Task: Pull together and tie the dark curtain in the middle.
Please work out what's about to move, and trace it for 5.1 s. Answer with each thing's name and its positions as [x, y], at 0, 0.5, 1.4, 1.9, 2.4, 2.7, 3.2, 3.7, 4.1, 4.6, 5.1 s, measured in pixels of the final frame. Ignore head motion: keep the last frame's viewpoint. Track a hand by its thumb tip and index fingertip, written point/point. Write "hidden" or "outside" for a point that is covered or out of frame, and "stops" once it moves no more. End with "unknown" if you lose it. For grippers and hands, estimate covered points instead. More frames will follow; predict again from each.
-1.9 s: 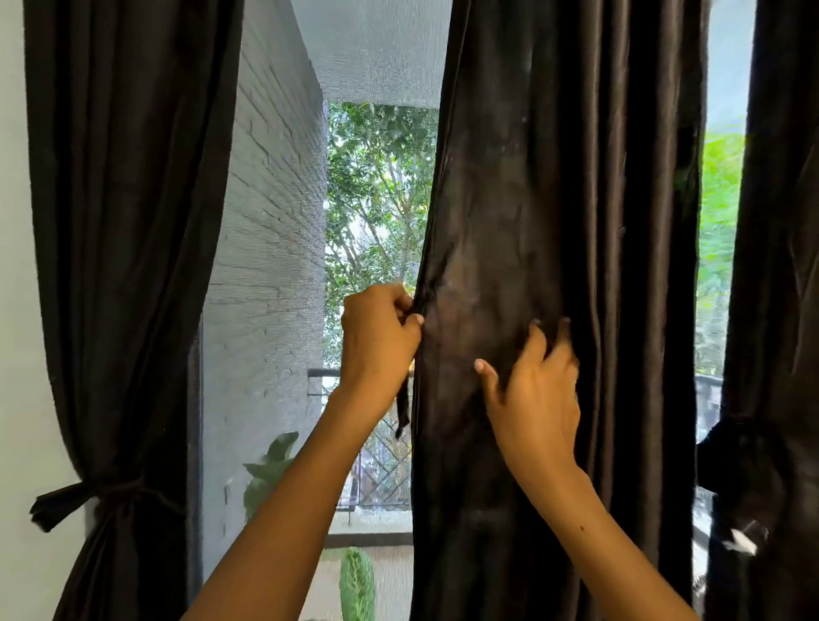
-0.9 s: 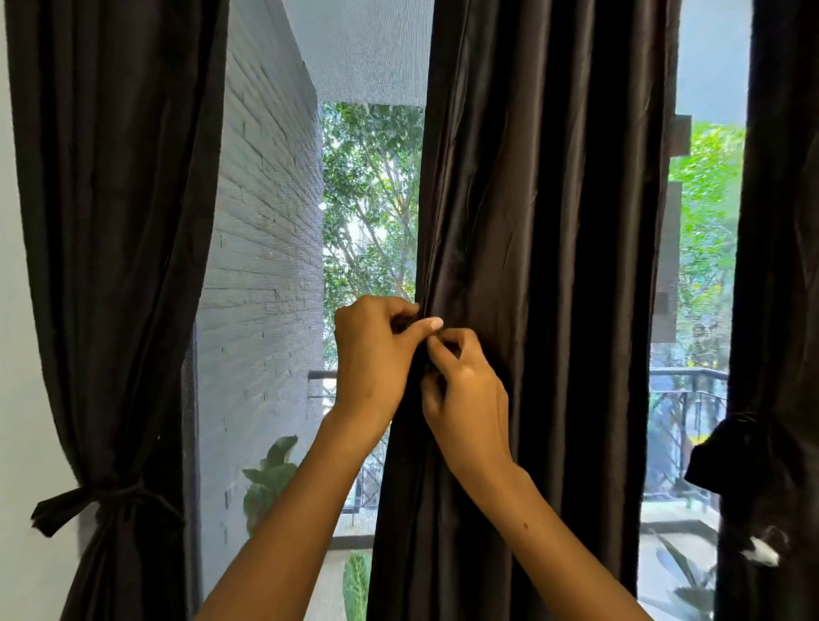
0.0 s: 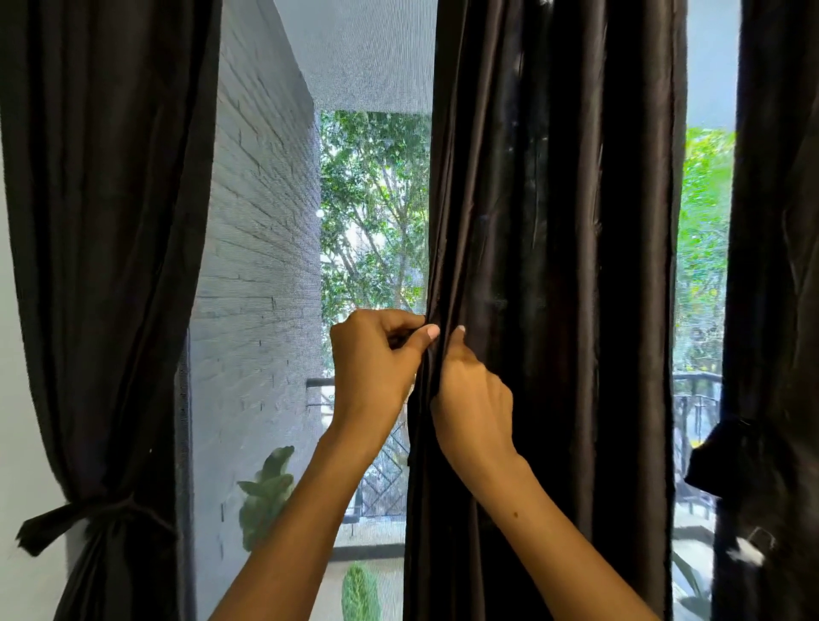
dark brown curtain: [544, 327] [540, 329] [531, 328] [551, 337] [543, 334] [564, 332] [543, 333] [538, 324] [535, 327] [545, 327] [552, 331]
dark fabric tieback with white ends: hidden [376, 434] [391, 446] [401, 453] hidden hidden hidden [386, 447] hidden hidden hidden
left hand: [434, 321]/[426, 314] [407, 323]/[400, 314] [426, 325]/[424, 318] [454, 323]/[442, 327] [428, 322]/[417, 315] [449, 321]/[440, 314] [439, 320]/[426, 317] [433, 323]/[420, 320] [435, 323]/[429, 320] [437, 316]/[426, 322] [446, 317]/[436, 317]
right hand: [452, 369]/[466, 309] [443, 353]/[466, 316] [450, 380]/[435, 323] [459, 381]/[438, 339] [489, 340]/[570, 289] [479, 384]/[480, 308] [468, 351]/[496, 297] [476, 344]/[488, 324] [449, 379]/[439, 326] [481, 343]/[514, 295] [475, 367]/[463, 311]

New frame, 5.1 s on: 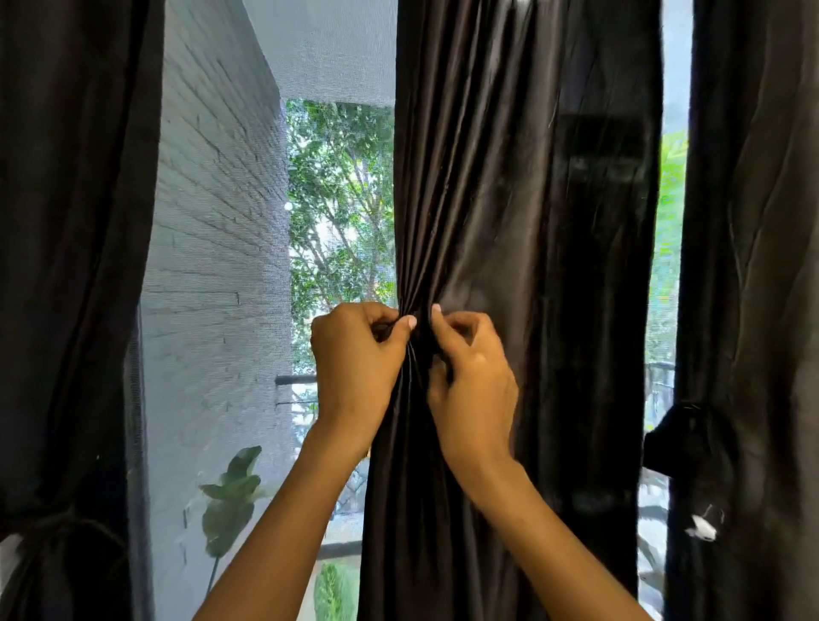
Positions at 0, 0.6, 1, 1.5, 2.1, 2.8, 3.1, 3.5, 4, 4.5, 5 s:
dark brown curtain: [518, 320] [521, 311] [528, 317] [508, 317] [480, 320] [508, 321] [464, 321] [463, 309] [462, 310] [437, 288] [452, 282]
dark fabric tieback with white ends: hidden hidden hidden hidden hidden hidden hidden hidden hidden [362, 353] [430, 332]
left hand: [414, 307]/[403, 307] [418, 305]/[405, 311] [432, 309]/[419, 308] [423, 308]/[411, 312] [423, 313]/[412, 308] [442, 314]/[421, 309] [446, 316]/[428, 309] [463, 308]/[444, 319] [441, 318]/[425, 305] [431, 321]/[428, 305] [447, 318]/[437, 325]
right hand: [444, 358]/[431, 301] [445, 344]/[470, 291] [467, 365]/[457, 285] [458, 363]/[435, 322] [466, 344]/[466, 329] [494, 329]/[523, 285] [481, 336]/[495, 302] [466, 372]/[433, 331] [494, 346]/[494, 314] [442, 345]/[428, 327] [457, 368]/[429, 337]

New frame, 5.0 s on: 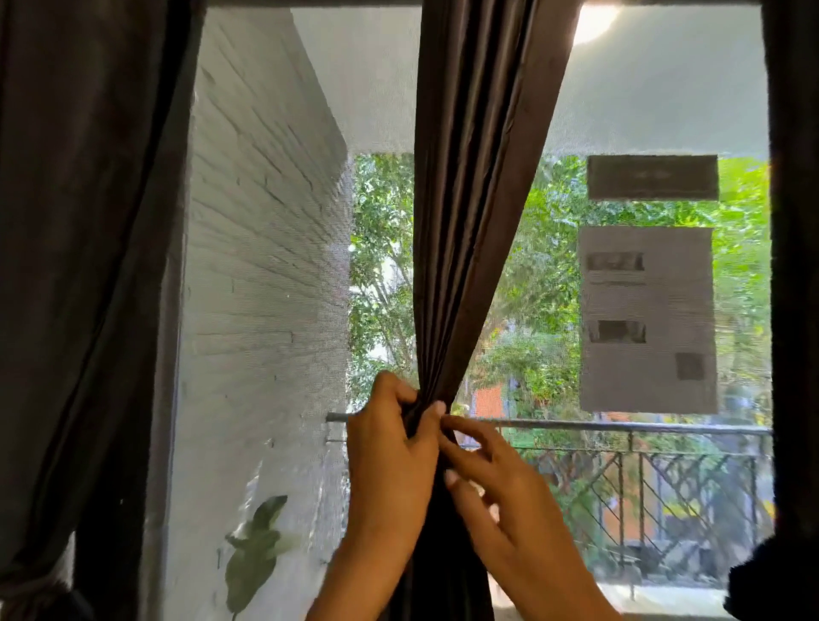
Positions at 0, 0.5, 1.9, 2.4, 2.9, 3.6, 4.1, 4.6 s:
dark brown curtain: [445, 359] [448, 372] [476, 345] [480, 342] [472, 362] [460, 378] [470, 383] [466, 393]
dark fabric tieback with white ends: [416, 416] [491, 479] [481, 390] [489, 381] [482, 395] [469, 406] [475, 404] [461, 403]
left hand: [441, 399]/[422, 410] [449, 414]/[415, 418] [473, 387]/[470, 378] [453, 397]/[466, 372] [451, 397]/[470, 388] [446, 381]/[460, 358] [438, 392]/[454, 382] [420, 379]/[412, 372]
right hand: [442, 465]/[414, 422] [479, 466]/[494, 426] [497, 404]/[486, 376] [518, 392]/[507, 372] [499, 414]/[489, 392] [479, 453]/[455, 413] [478, 434]/[470, 416] [506, 433]/[496, 432]

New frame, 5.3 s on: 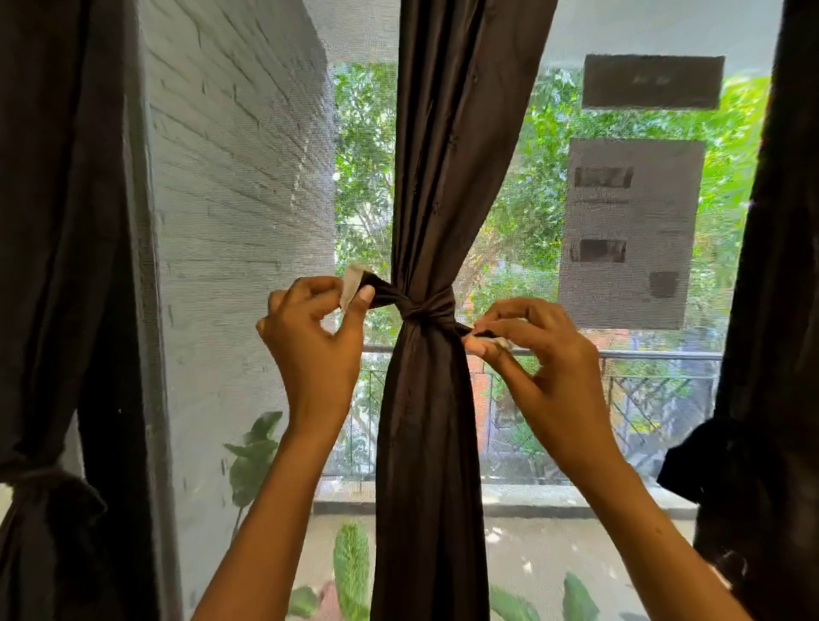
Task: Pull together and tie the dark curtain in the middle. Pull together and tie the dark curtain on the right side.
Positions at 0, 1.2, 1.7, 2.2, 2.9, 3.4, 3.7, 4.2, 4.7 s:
dark brown curtain: [427, 294] [491, 373] stops
dark brown curtain: [773, 320] [773, 320] [773, 320] [722, 76] [709, 54] [686, 42] [638, 24] [652, 84] [615, 254]
dark fabric tieback with white ends: [422, 307] [485, 313] stops
left hand: [369, 283]/[364, 281] outside outside outside outside outside outside outside outside
right hand: [470, 338]/[468, 335] outside outside outside outside outside outside outside outside

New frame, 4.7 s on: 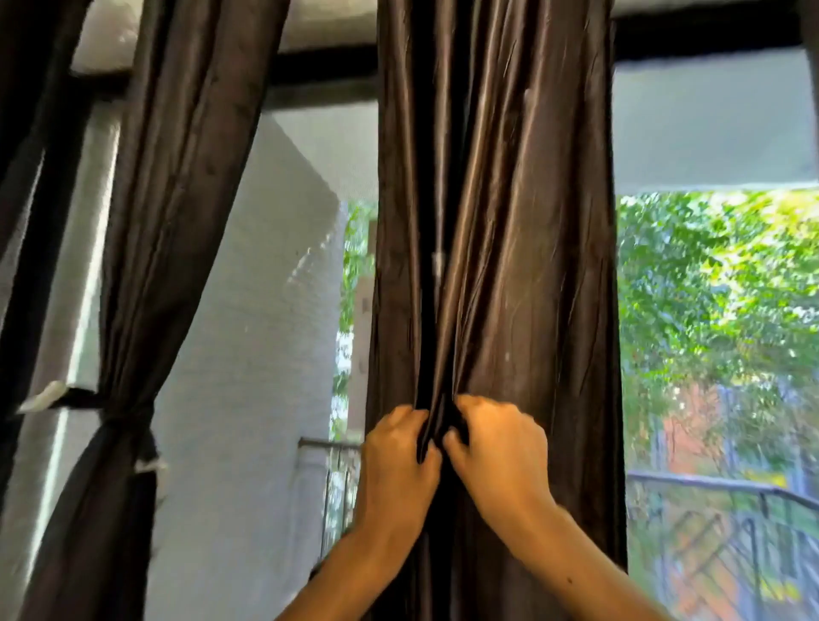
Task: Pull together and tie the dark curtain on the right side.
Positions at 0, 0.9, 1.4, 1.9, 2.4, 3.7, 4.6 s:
dark brown curtain: [493, 359] [498, 514] [512, 523] [487, 529] [448, 533] [440, 541] [447, 535]
dark fabric tieback with white ends: hidden hidden [312, 537] [265, 541] [208, 553] [205, 559] [216, 547]
left hand: [429, 443]/[439, 427] [323, 569]/[319, 552] [310, 553]/[277, 542] [240, 561]/[266, 531] [202, 554]/[204, 541] [205, 542]/[200, 534] [203, 546]/[213, 527]
right hand: [447, 417]/[450, 414] [347, 570]/[358, 582] [315, 564]/[356, 562] [307, 583]/[341, 558] [274, 563]/[322, 532] [227, 594]/[233, 546] [221, 606]/[226, 528]

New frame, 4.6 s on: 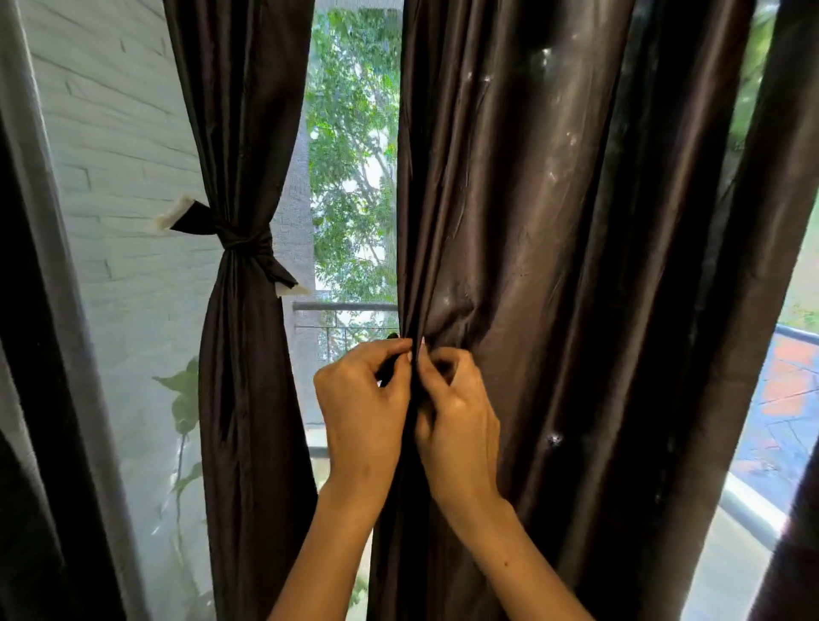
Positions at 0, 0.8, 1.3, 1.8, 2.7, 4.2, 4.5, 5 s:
dark brown curtain: [576, 333] [573, 339] [572, 336] [576, 333] [585, 340] [619, 329] [625, 331] [596, 339]
dark fabric tieback with white ends: [389, 359] [388, 361] [396, 356] [392, 360] [410, 360] [434, 358] stops
left hand: [405, 350]/[410, 334] [405, 346]/[413, 341] [426, 342]/[414, 330] [413, 350]/[416, 347] [433, 350]/[426, 348] [453, 352]/[454, 336] [457, 349]/[451, 335] [452, 356]/[455, 345]
right hand: [422, 397]/[413, 336] [455, 348]/[473, 326] [426, 387]/[410, 360] [463, 343]/[482, 323] [482, 346]/[542, 316] [454, 401]/[453, 355] [485, 384]/[484, 339] [504, 364]/[507, 347]

